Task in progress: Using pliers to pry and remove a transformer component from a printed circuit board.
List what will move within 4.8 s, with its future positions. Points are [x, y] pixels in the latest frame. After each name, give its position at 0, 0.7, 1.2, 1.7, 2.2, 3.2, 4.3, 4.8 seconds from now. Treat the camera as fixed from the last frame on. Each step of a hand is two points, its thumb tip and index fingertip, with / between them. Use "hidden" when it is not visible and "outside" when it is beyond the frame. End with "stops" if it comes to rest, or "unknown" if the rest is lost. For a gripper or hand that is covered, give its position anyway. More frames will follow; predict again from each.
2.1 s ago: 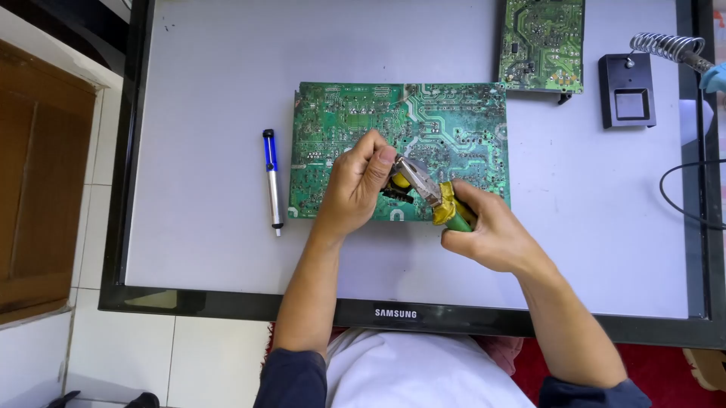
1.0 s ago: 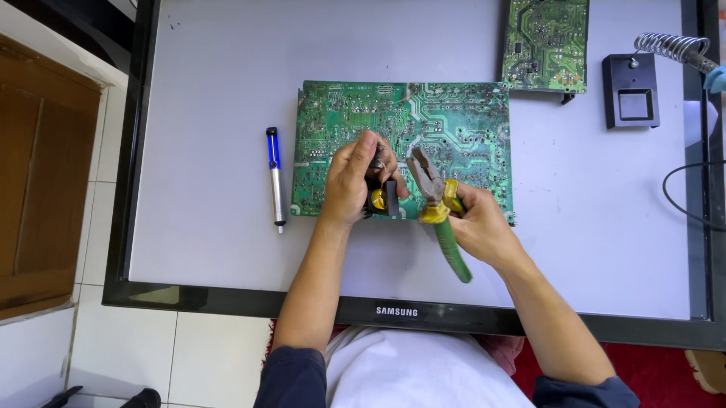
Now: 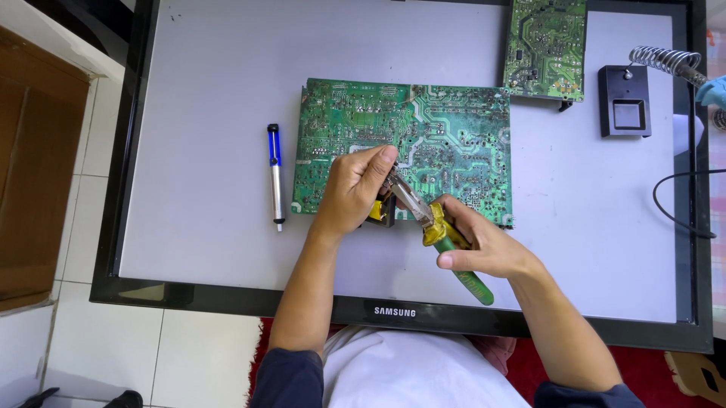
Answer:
green and yellow pliers: [438, 229] [434, 227] [442, 206] [449, 220] [441, 223] [443, 207] [460, 192] [451, 200]
black and yellow transformer: [380, 210] [391, 204] [387, 209] [379, 228] [385, 202] [399, 214] [385, 195] [388, 201]
left hand: [389, 148]/[389, 190] [385, 145]/[391, 182] [371, 143]/[384, 182] [393, 149]/[396, 192] [389, 148]/[396, 150] [388, 159]/[414, 167] [373, 137]/[407, 144] [391, 149]/[398, 151]
right hand: [438, 261]/[425, 224] [436, 245]/[423, 240] [438, 227]/[462, 203] [448, 245]/[452, 233] [446, 235]/[425, 237] [436, 232]/[450, 217] [470, 212]/[451, 182] [419, 205]/[436, 202]

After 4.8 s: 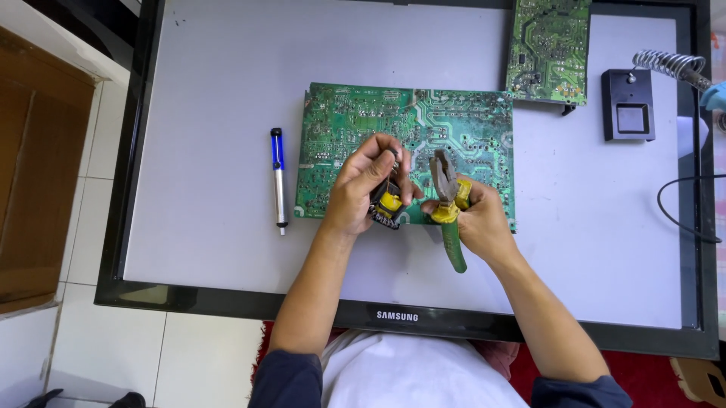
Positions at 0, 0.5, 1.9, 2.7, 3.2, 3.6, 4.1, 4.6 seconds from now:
green and yellow pliers: [453, 203] [440, 202] [441, 205] [434, 203] [431, 210] [431, 207] [425, 197] [443, 199]
black and yellow transformer: [389, 204] [386, 189] [393, 190] [397, 193] [392, 186] [394, 186] [381, 178] [392, 183]
left hand: [392, 152]/[400, 154] [390, 145]/[403, 138] [391, 154]/[408, 130] [390, 142]/[409, 133] [386, 144]/[401, 139] [403, 158]/[403, 140] [389, 149]/[388, 135] [379, 155]/[395, 168]
right hand: [420, 207]/[437, 204] [423, 208]/[442, 207] [422, 212]/[430, 219] [420, 215]/[425, 222] [414, 219]/[420, 232] [420, 210]/[424, 226] [425, 245]/[425, 194] [456, 242]/[433, 205]

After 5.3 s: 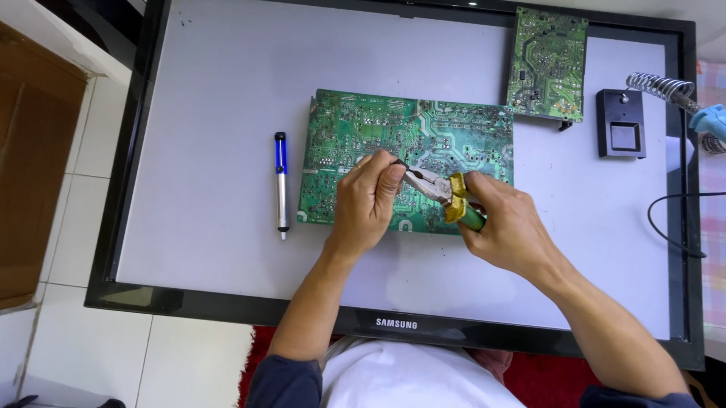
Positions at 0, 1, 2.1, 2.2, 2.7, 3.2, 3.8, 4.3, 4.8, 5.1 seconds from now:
green and yellow pliers: [457, 198] [476, 180] [487, 163] [483, 161] [460, 168] [458, 170] [538, 178] [525, 175] [531, 182] [531, 182]
black and yellow transformer: hidden [378, 231] [409, 203] [412, 203] [401, 196] [390, 189] [382, 194] [384, 197] [395, 210] [396, 210]
small black plastic pin strip: hidden hidden hidden hidden hidden hidden [398, 155] [409, 151] [431, 178] [436, 182]
left hand: [395, 164]/[398, 186] [405, 178]/[384, 221] [411, 164]/[420, 195] [412, 167]/[417, 195] [412, 166]/[417, 184] [383, 148]/[389, 165] [390, 146]/[398, 161] [404, 155]/[406, 148] [423, 176]/[427, 176] [421, 168]/[427, 177]
right hand: [464, 224]/[469, 204] [523, 145]/[492, 150] [444, 199]/[455, 176] [434, 191]/[448, 169] [411, 192]/[430, 169] [424, 186]/[433, 164] [522, 201]/[556, 184] [512, 198]/[537, 172] [430, 195]/[429, 164] [431, 193]/[434, 170]

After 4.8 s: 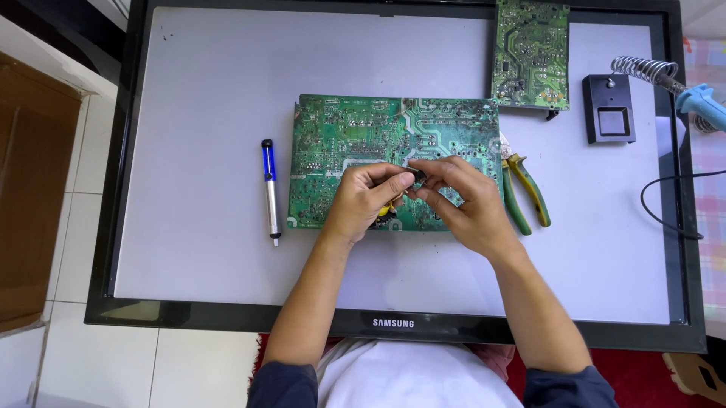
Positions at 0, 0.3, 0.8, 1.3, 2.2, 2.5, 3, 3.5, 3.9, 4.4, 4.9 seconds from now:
black and yellow transformer: [385, 211] [385, 211] [376, 175] [385, 183] [395, 190] [399, 195] [396, 188] [395, 197] [400, 208] [415, 191] [399, 195]
small black plastic pin strip: [415, 177] [420, 181] [520, 123] [517, 127] [509, 138] stops
left hand: [410, 175]/[414, 175] [407, 167]/[414, 176] [368, 147]/[376, 141] [373, 145]/[395, 157] [383, 159]/[398, 168] [393, 166]/[401, 169] [386, 178]/[385, 172] [383, 165]/[387, 162] [402, 181]/[406, 175] [416, 174]/[428, 156] [379, 156]/[422, 174]
right hand: [418, 193]/[413, 163] [419, 192]/[420, 169] [520, 136]/[522, 118] [489, 144]/[479, 135] [429, 177]/[416, 166] [399, 209]/[409, 184] [416, 187]/[405, 179] [413, 191]/[408, 189] [406, 195]/[420, 209] [428, 181]/[431, 202] [451, 181]/[451, 194]

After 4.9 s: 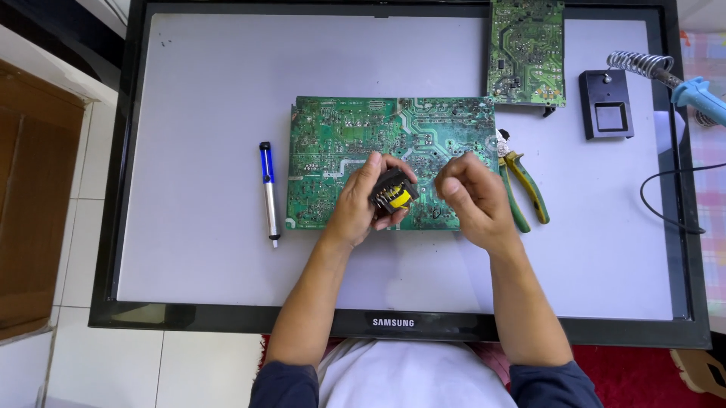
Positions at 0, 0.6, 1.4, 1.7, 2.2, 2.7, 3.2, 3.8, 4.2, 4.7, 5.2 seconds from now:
black and yellow transformer: [395, 194] [399, 189] [402, 176] [403, 171] [398, 172] [397, 172] [389, 180] [395, 189] [397, 190] [389, 183] [384, 190]
left hand: [374, 155]/[417, 172] [378, 158]/[420, 197] [375, 149]/[417, 210] [403, 171]/[402, 143] [398, 169]/[400, 146] [379, 160]/[406, 148] [378, 164]/[391, 155] [387, 169]/[398, 171] [388, 171]/[403, 176] [372, 156]/[397, 170] [381, 151]/[396, 177]
right hand: [446, 178]/[446, 191] [410, 184]/[413, 165] [421, 173]/[415, 163] [424, 166]/[420, 160] [411, 184]/[417, 162] [420, 180]/[425, 171] [402, 193]/[404, 172] [405, 193]/[407, 187] [401, 197]/[410, 189] [392, 194]/[397, 167] [389, 187]/[392, 182]

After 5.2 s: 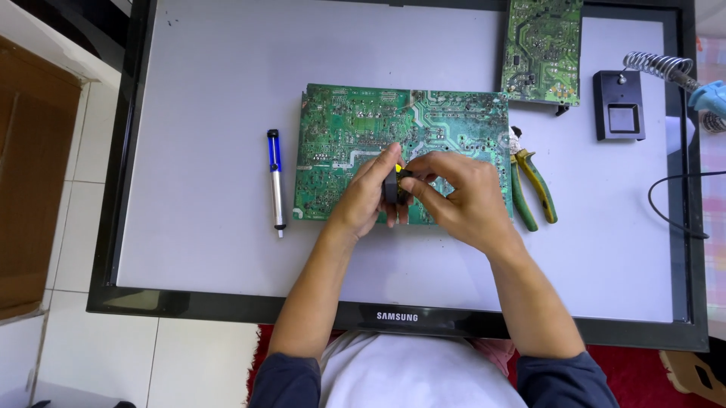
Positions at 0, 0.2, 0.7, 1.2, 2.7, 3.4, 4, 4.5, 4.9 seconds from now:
green and yellow pliers: [524, 169] [524, 169] [524, 169] [524, 169] [525, 167] [594, 155] [447, 220] [454, 213] [440, 198]
black and yellow transformer: [397, 184] [394, 183] [397, 182] [393, 176] [365, 158] [377, 155] [377, 162] [367, 163] [398, 183]
left hand: [395, 143]/[408, 171] [390, 146]/[404, 163] [399, 154]/[417, 168] [387, 153]/[412, 161] [355, 143]/[363, 139] [384, 179]/[375, 141] [393, 184]/[366, 158] [392, 169]/[373, 155] [435, 192]/[422, 178]
right hand: [403, 180]/[407, 176] [388, 209]/[410, 171] [409, 188]/[411, 180] [403, 177]/[399, 154] [529, 178]/[536, 174] [585, 190]/[572, 168] [457, 275]/[434, 234] [466, 233]/[451, 222] [447, 218]/[433, 208]

